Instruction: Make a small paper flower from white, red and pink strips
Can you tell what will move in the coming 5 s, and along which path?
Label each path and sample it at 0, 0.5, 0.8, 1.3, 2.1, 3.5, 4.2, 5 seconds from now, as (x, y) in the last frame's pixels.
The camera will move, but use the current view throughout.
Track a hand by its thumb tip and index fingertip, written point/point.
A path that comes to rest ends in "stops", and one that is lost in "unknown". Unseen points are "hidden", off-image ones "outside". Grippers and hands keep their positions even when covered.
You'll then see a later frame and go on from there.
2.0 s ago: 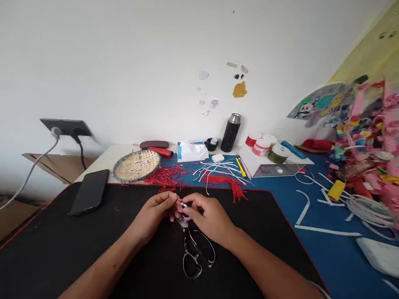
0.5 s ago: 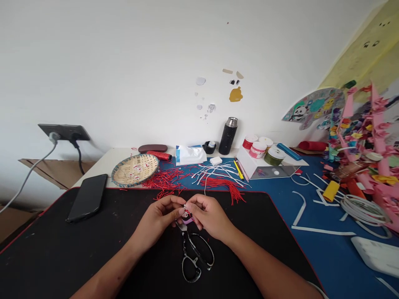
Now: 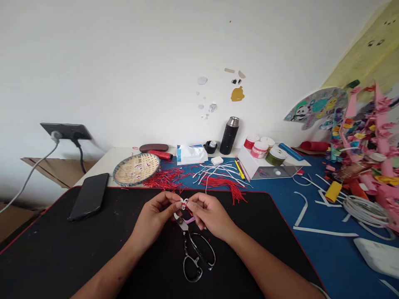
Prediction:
right hand: (186, 200)/(187, 208) (186, 204)/(188, 210) (186, 204)/(187, 211) (185, 204)/(188, 210) (185, 205)/(187, 212) (186, 207)/(187, 215) (185, 207)/(185, 215) (181, 222)/(186, 225)

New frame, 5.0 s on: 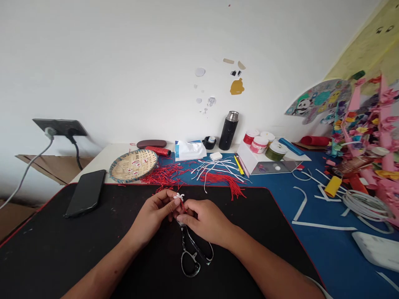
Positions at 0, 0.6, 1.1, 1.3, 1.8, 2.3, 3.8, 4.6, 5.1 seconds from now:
small white and red flower knot: (178, 197) (170, 189) (171, 189) (171, 189) (171, 189) (170, 189) (153, 178) (149, 177) (154, 178)
black-handled metal scissors: (186, 235) (186, 235) (186, 235) (186, 235) (186, 235) (184, 227) (177, 213) (171, 210) (177, 201)
pink tweezers: (186, 215) (185, 214) (187, 212) (187, 210) (184, 203) stops
left hand: (183, 198)/(181, 203) (174, 190)/(171, 195) (175, 191)/(173, 195) (175, 191)/(172, 195) (174, 190)/(172, 195) (174, 190)/(172, 194) (158, 181)/(156, 183) (151, 178)/(148, 180) (157, 180)/(154, 182)
right hand: (179, 218)/(184, 221) (178, 224)/(180, 211) (190, 213)/(188, 213) (188, 210)/(188, 211) (185, 209)/(183, 205) (178, 228)/(176, 218) (177, 211)/(178, 211) (174, 227)/(169, 206) (175, 215)/(176, 199)

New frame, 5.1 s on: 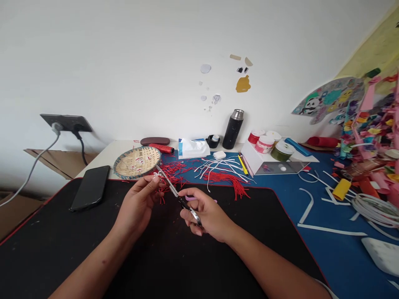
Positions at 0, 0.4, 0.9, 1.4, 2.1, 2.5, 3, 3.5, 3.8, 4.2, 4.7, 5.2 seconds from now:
small white and red flower knot: (158, 175) (153, 172) (144, 172) (148, 174) (154, 178) (154, 178) (156, 179) (157, 179) (157, 179) (157, 179) (157, 177) (172, 182)
left hand: (161, 177)/(158, 179) (156, 175)/(155, 179) (142, 173)/(141, 175) (151, 174)/(149, 178) (160, 179)/(156, 188) (158, 178)/(154, 187) (162, 179)/(158, 187) (163, 179)/(158, 187) (163, 179)/(158, 187) (162, 180)/(158, 187) (162, 178)/(159, 185) (174, 183)/(171, 193)
right hand: (178, 213)/(179, 197) (179, 216)/(178, 190) (178, 228)/(176, 195) (177, 232)/(175, 197) (180, 228)/(177, 195) (179, 227)/(176, 195) (180, 226)/(176, 194) (180, 226)/(176, 195) (180, 226)/(176, 195) (179, 227)/(176, 196) (179, 224)/(176, 196) (179, 209)/(181, 188)

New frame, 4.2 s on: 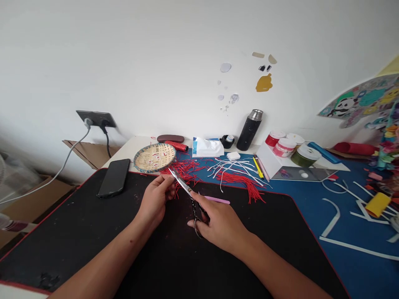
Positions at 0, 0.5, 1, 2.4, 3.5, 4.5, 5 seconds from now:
small white and red flower knot: (173, 174) (173, 173) (187, 179) (198, 195) (196, 189) (197, 196) (195, 198)
black-handled metal scissors: (193, 199) (193, 199) (201, 196) (206, 196) stops
left hand: (178, 176)/(173, 182) (178, 174)/(174, 181) (190, 181)/(186, 189) (196, 188)/(193, 195) stops
right hand: (192, 223)/(189, 193) (192, 220)/(189, 193) (193, 205)/(195, 185) (197, 197)/(197, 201) (198, 199)/(198, 190) (196, 202)/(194, 195) (199, 196)/(199, 199)

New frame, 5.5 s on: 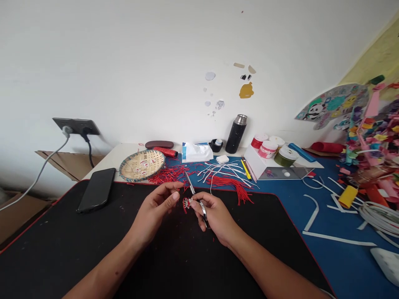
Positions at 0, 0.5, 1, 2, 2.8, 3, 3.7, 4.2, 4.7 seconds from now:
small white and red flower knot: (186, 203) (188, 200) (186, 199) (187, 201) (180, 195) (183, 200) (190, 212) (185, 203) (185, 202)
left hand: (180, 193)/(182, 187) (193, 203)/(189, 204) (190, 197)/(187, 200) (192, 203)/(190, 203) (184, 196)/(183, 198) (187, 200)/(187, 201) (193, 213)/(195, 215) (190, 205)/(188, 207) (189, 202)/(188, 204)
right hand: (190, 199)/(190, 204) (191, 198)/(190, 201) (188, 201)/(188, 204) (189, 200)/(189, 206) (186, 207)/(185, 206) (189, 203)/(187, 204) (191, 204)/(191, 206) (188, 207)/(188, 210) (184, 214)/(185, 217)

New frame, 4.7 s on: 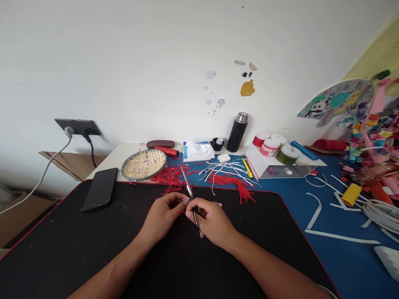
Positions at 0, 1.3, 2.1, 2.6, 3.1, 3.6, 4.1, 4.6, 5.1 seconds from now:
small white and red flower knot: (187, 201) (156, 176) (157, 178) (155, 177) (156, 179) (159, 181) stops
left hand: (191, 201)/(190, 203) (154, 176)/(153, 178) (159, 178)/(158, 180) (156, 177)/(154, 179) (159, 178)/(157, 181) (163, 180)/(160, 184) stops
right hand: (186, 213)/(187, 216) (183, 231)/(177, 206) (186, 229)/(178, 208) (187, 229)/(179, 209) (187, 228)/(179, 208) (188, 227)/(180, 207) (189, 226)/(180, 207) (189, 227)/(180, 212) (190, 225)/(180, 216)

